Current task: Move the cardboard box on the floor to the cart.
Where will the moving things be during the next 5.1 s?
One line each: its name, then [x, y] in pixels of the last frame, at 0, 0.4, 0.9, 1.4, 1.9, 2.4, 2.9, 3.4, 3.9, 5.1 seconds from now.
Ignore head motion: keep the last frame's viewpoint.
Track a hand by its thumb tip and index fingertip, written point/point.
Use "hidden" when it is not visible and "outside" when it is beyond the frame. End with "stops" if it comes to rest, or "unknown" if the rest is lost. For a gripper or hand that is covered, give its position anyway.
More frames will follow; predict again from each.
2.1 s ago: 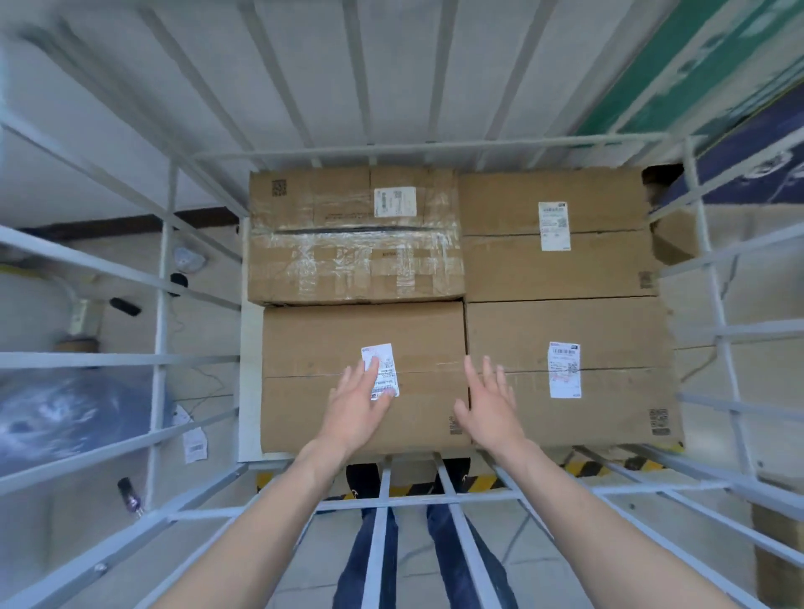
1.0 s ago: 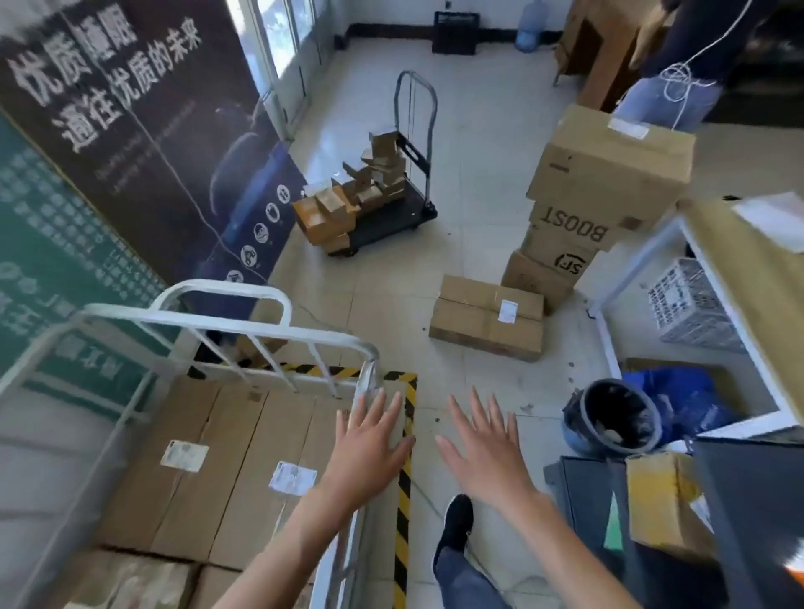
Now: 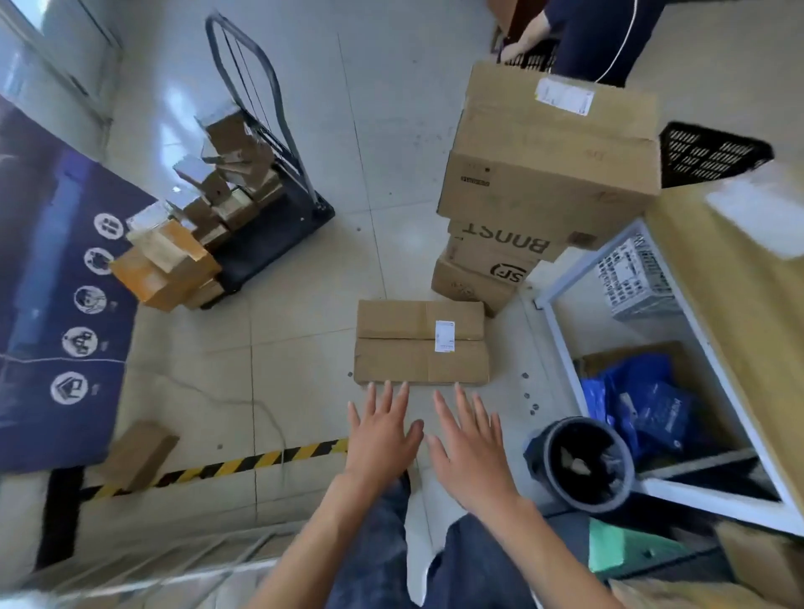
wide flat cardboard box with white label: [421, 342] [421, 342] [421, 342] [421, 340] [411, 337] [345, 276] [184, 344] outside outside outside
left hand: [418, 415]/[401, 377] [417, 348]/[406, 327] [386, 363]/[375, 351] [376, 359]/[359, 358] [351, 358]/[331, 356] [253, 326]/[214, 336] [16, 589]/outside outside outside outside
right hand: [431, 430]/[440, 387] [436, 347]/[442, 328] [450, 354]/[453, 340] [463, 360]/[491, 350] [467, 340]/[497, 334] [438, 260]/[468, 244] [310, 246]/[336, 198] outside outside outside

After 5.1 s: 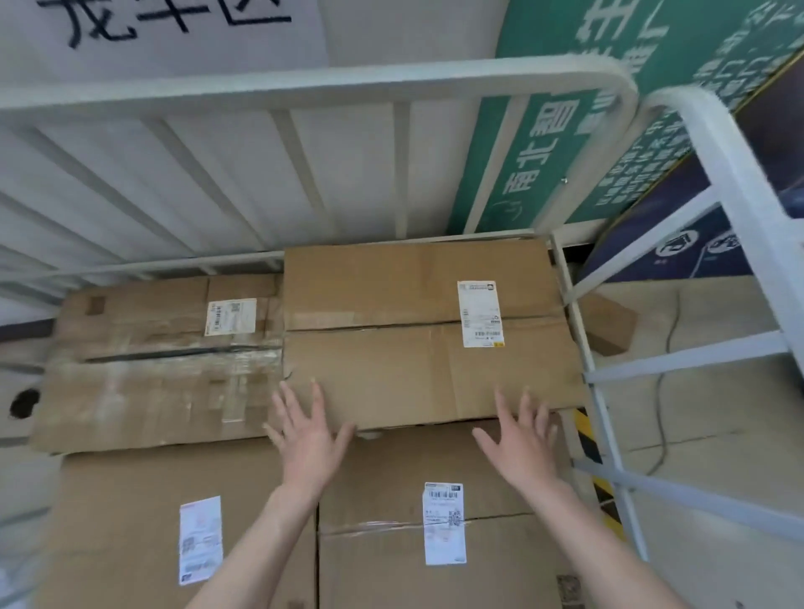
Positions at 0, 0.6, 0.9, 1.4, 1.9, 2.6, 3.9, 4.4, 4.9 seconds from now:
wide flat cardboard box with white label: [427, 333] [432, 330] [432, 328] [473, 346] stops
left hand: [352, 419]/[309, 380] [373, 418]/[346, 375] [371, 413]/[347, 372] [403, 443]/[386, 392] unknown
right hand: [478, 424]/[501, 385] [492, 409]/[504, 370] [495, 414]/[505, 372] [490, 458]/[504, 391] unknown

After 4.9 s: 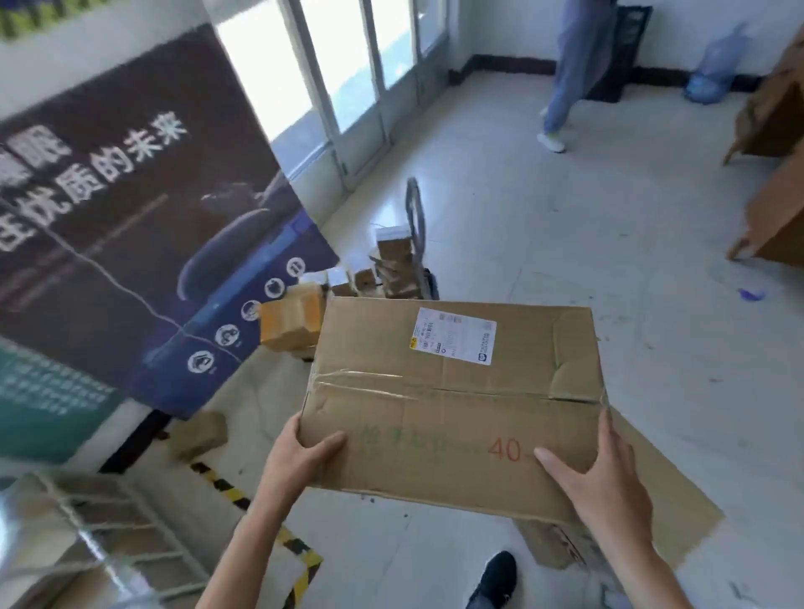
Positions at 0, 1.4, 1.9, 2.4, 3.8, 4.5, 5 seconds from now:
large cardboard box marked 40: [452, 404] outside outside outside outside stops
left hand: [349, 433]/[320, 414] outside unknown
right hand: [536, 451]/[606, 409] outside outside outside/[47, 588] outside outside outside

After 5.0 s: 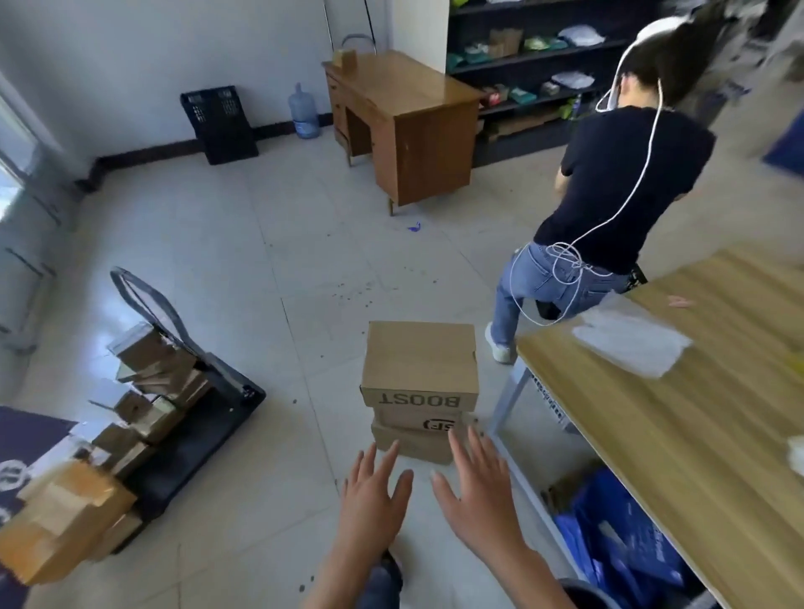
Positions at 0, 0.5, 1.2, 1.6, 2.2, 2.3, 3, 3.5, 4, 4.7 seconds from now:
BOOST 350 cardboard shoebox: [421, 365] [421, 365] [421, 368] [386, 349] [196, 551] outside hidden hidden hidden hidden
left hand: [406, 467]/[391, 435] [389, 361]/[375, 355] [386, 355]/[373, 361] [353, 354]/[341, 361] outside outside unknown
right hand: [436, 467]/[455, 423] [417, 358]/[434, 342] [454, 360]/[473, 357] [428, 326]/[444, 314] [237, 455]/[228, 409] [183, 549]/[167, 487] outside unknown

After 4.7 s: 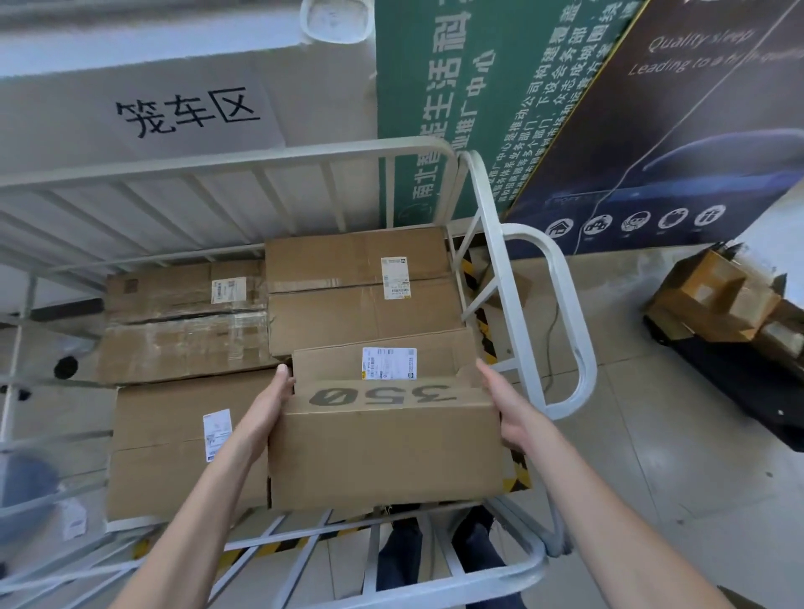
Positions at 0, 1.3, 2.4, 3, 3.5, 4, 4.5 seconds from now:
BOOST 350 cardboard shoebox: [386, 439] [418, 451] stops
small SF cardboard box with rectangular stamp: outside outside outside outside outside outside [783, 607]
left hand: [288, 364]/[310, 386] [538, 482]/[531, 428] outside outside outside outside outside
right hand: [468, 362]/[451, 383] [626, 504]/[660, 451] outside outside outside outside outside

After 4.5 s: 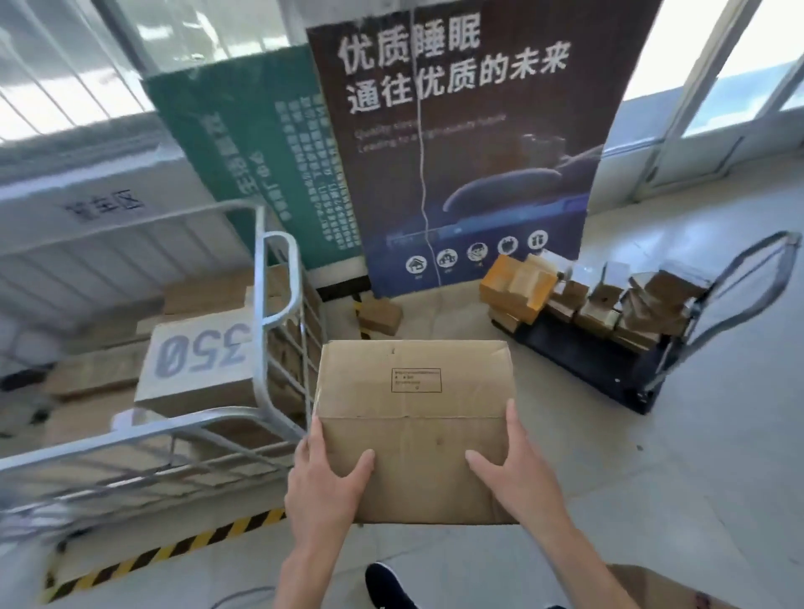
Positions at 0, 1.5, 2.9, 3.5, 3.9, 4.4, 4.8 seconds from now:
small SF cardboard box with rectangular stamp: [415, 429] [185, 316] hidden hidden hidden hidden hidden
small cardboard box with red THINKBIG tape: [666, 591] [666, 591] [666, 591] [666, 591] [666, 591] outside outside
left hand: [369, 447]/[307, 411] [122, 316]/[93, 312] outside/[638, 597] outside outside/[713, 583] outside/[684, 584] [699, 568]/[679, 535]
right hand: [468, 447]/[515, 396] [180, 304]/[221, 277] outside outside outside outside outside

